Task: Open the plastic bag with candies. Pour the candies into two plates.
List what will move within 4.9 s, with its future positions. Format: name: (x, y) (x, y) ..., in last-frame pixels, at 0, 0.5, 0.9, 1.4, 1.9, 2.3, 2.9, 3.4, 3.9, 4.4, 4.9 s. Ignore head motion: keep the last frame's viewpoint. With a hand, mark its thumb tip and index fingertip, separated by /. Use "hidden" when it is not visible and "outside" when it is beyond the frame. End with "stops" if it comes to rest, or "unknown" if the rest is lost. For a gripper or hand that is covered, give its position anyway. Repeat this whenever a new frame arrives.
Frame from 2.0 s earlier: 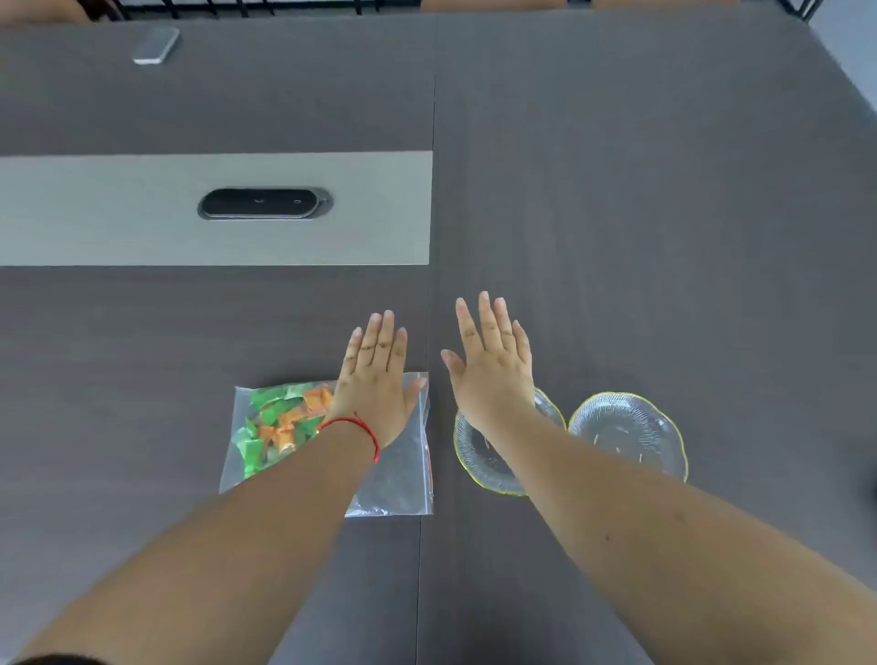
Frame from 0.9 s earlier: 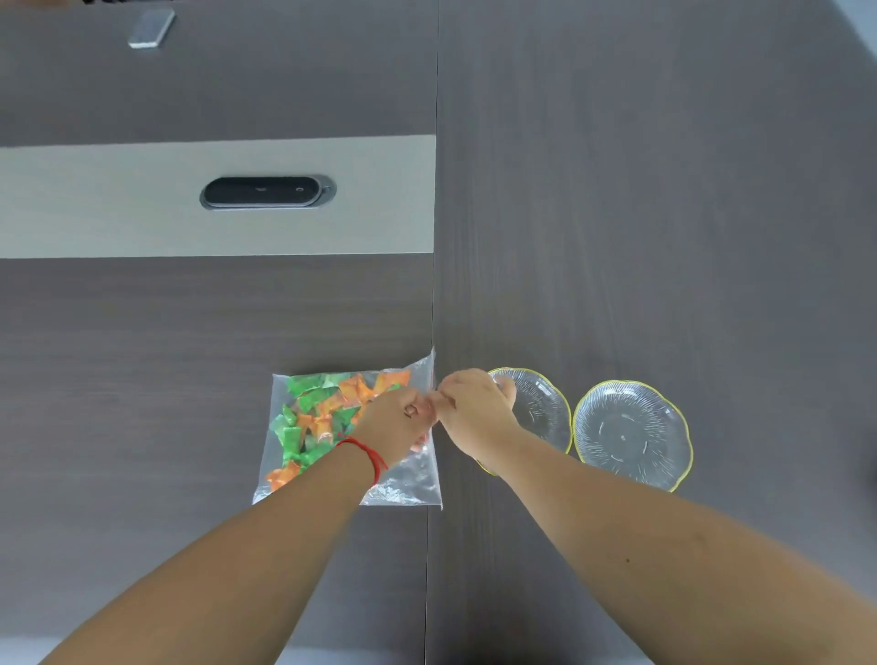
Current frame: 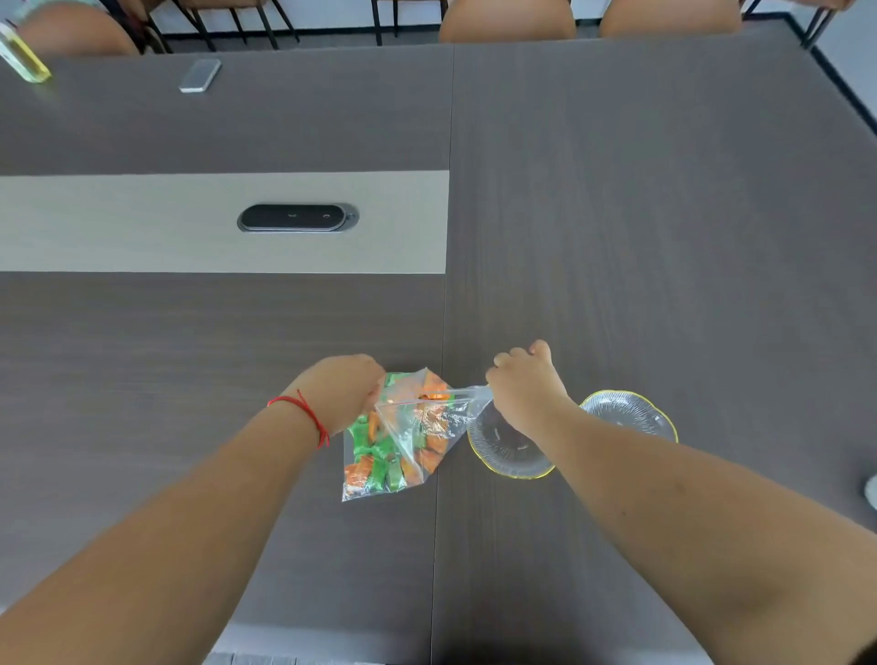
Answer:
clear plastic zip bag: (403, 429) (388, 426) (398, 376) (442, 395) (459, 406) (466, 403) (466, 405) (450, 403) (449, 406) (439, 397) (440, 403)
left hand: (360, 390)/(362, 400) (406, 356)/(405, 357) (378, 447)/(379, 425) (329, 419)/(344, 427) (351, 350)/(364, 356) (354, 346)/(371, 352) (359, 340)/(378, 345) (335, 337)/(351, 342) (333, 339)/(349, 345) (316, 334)/(333, 336) (317, 339)/(334, 345)
right hand: (515, 390)/(504, 386) (422, 391)/(420, 406) (381, 291)/(364, 337) (489, 275)/(468, 311) (556, 362)/(549, 380) (557, 376)/(552, 379) (559, 377)/(547, 375) (550, 373)/(537, 372) (548, 371)/(539, 372) (542, 363)/(531, 364) (543, 360)/(533, 362)

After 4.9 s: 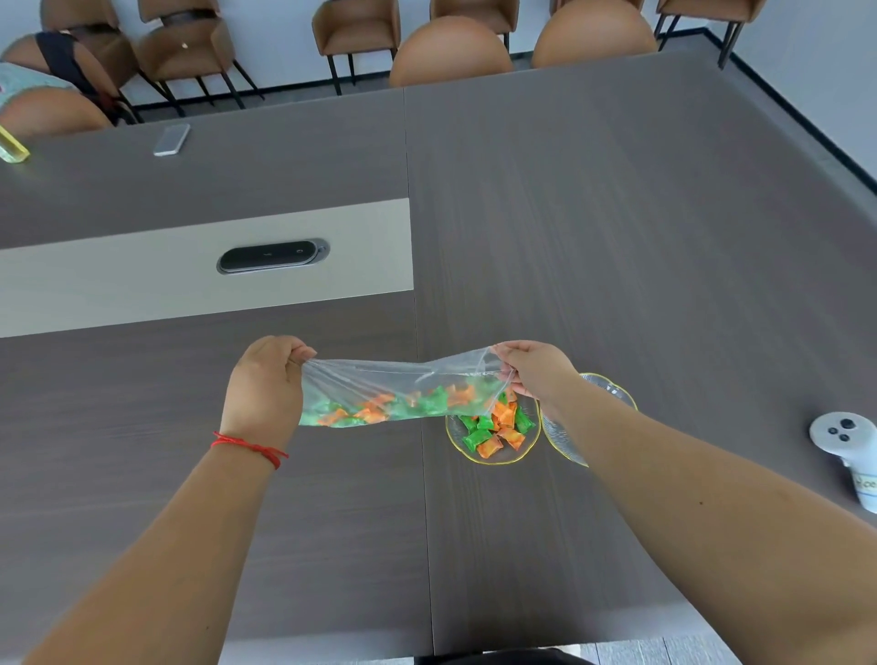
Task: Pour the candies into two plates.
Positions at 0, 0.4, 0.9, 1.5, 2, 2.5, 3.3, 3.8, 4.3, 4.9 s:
clear plastic zip bag: (404, 391) (406, 388) (482, 372) (529, 376) (526, 366) (525, 360) (543, 359) (551, 365) (526, 325) (520, 294)
left hand: (291, 350)/(307, 354) (295, 356)/(309, 359) (410, 320)/(419, 332) (540, 293)/(528, 306) (560, 278)/(537, 284) (572, 270)/(548, 284) (693, 274)/(650, 282) (712, 276)/(665, 288) (601, 250)/(585, 252) (476, 337)/(474, 314)
right hand: (499, 349)/(490, 352) (508, 340)/(500, 346) (617, 346)/(606, 347) (675, 401)/(663, 396) (671, 399)/(659, 397) (662, 405)/(664, 408) (678, 408)/(666, 404) (686, 409)/(672, 403) (686, 344)/(681, 356) (636, 331)/(629, 321)

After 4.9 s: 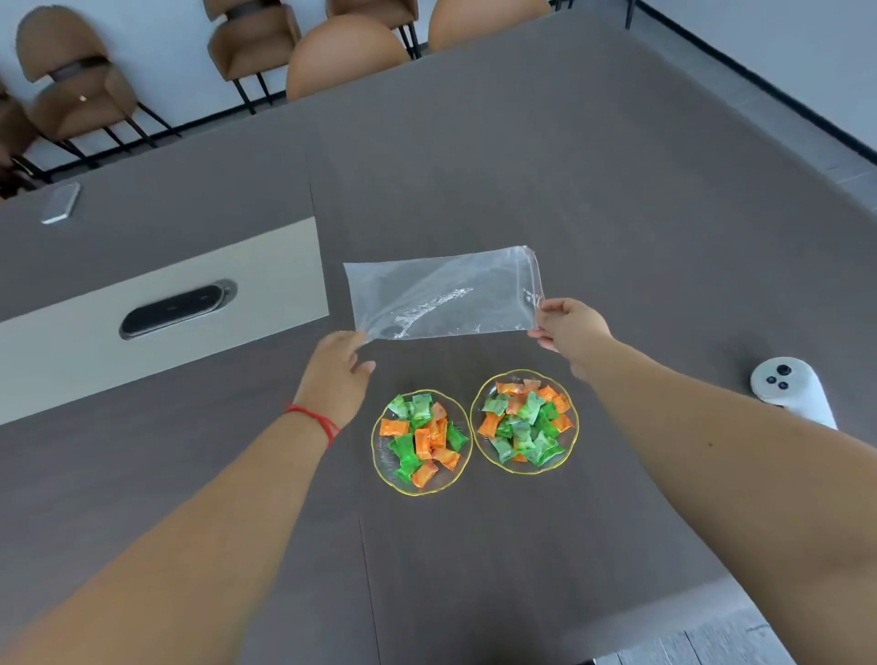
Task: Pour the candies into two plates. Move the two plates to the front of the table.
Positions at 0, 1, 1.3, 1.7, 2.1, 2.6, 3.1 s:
clear plastic zip bag: (444, 295) (457, 339) stops
yellow-rimmed glass plate: (422, 441) (402, 447) (309, 435) (203, 334) (211, 274) (248, 271) (254, 268)
yellow-rimmed glass plate: (525, 421) (518, 424) (465, 399) (344, 298) (317, 254) (328, 252) (329, 251)
left hand: (370, 365)/(367, 339) (356, 457)/(364, 458) (275, 444)/(274, 456) (180, 355)/(194, 361) (189, 293)/(201, 297) (230, 286)/(239, 290) (235, 279)/(240, 287)
right hand: (548, 318)/(538, 309) (566, 401)/(564, 414) (512, 367)/(509, 382) (394, 276)/(393, 296) (357, 241)/(355, 256) (365, 242)/(364, 251) (367, 241)/(364, 251)

